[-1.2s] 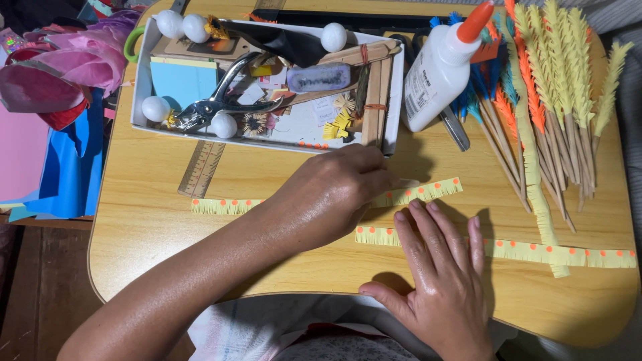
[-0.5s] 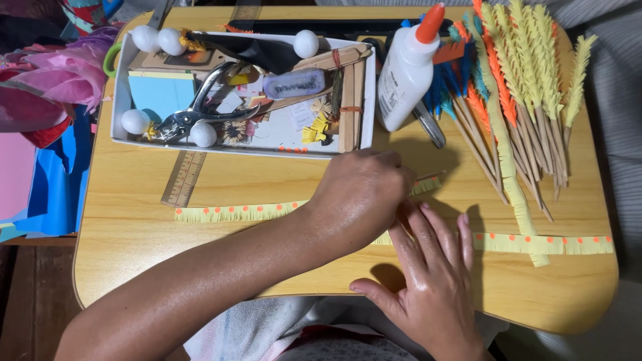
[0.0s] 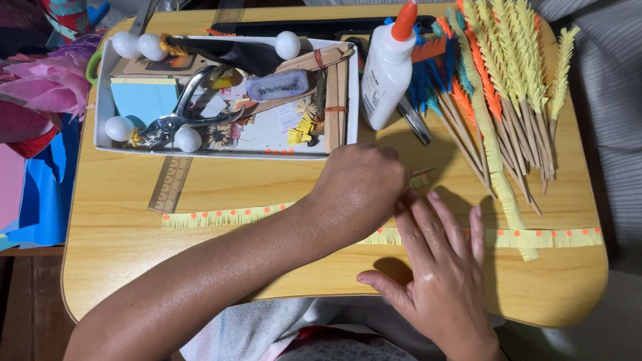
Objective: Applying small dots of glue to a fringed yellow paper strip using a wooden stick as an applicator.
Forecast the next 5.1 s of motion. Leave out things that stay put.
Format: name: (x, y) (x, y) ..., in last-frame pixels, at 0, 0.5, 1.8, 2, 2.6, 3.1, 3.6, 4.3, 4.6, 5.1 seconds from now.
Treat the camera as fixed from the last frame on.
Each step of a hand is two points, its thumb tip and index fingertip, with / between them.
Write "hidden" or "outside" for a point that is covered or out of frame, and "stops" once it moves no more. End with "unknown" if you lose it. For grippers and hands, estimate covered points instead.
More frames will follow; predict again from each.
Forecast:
wooden applicator stick: (415, 173) (416, 174) (416, 170) (420, 166) (412, 161) (359, 180) (362, 180) (355, 172) (313, 172) (274, 191)
left hand: (386, 192)/(380, 190) (383, 187)/(381, 189) (388, 180)/(381, 181) (399, 170)/(386, 177) (384, 163)/(385, 173) (331, 185)/(326, 186) (330, 189)/(327, 183) (330, 187)/(326, 180) (295, 175)/(299, 178) (251, 184)/(259, 192)
right hand: (359, 279)/(399, 210) (357, 276)/(396, 210) (356, 275)/(397, 206) (357, 279)/(397, 206) (335, 285)/(367, 207) (309, 298)/(337, 213) (308, 294)/(335, 219) (307, 288)/(335, 213) (308, 287)/(333, 212) (274, 307)/(287, 228)

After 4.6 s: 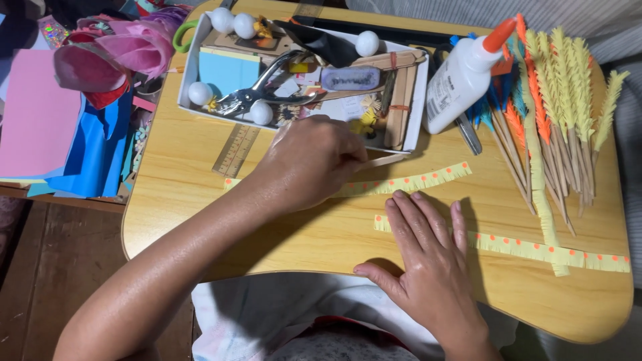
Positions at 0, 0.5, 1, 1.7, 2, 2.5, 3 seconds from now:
wooden applicator stick: (377, 162) (333, 175) (332, 180) (332, 180) (331, 181) (316, 180) (318, 184)
left hand: (361, 163)/(362, 166) (314, 165)/(318, 175) (307, 171)/(314, 180) (310, 173)/(316, 180) (309, 175)/(313, 183) (293, 171)/(301, 180) (290, 173)/(296, 185)
right hand: (353, 269)/(389, 202) (318, 283)/(344, 210) (313, 280)/(339, 210) (312, 278)/(338, 209) (311, 277)/(337, 210) (305, 284)/(333, 215) (301, 280)/(329, 213)

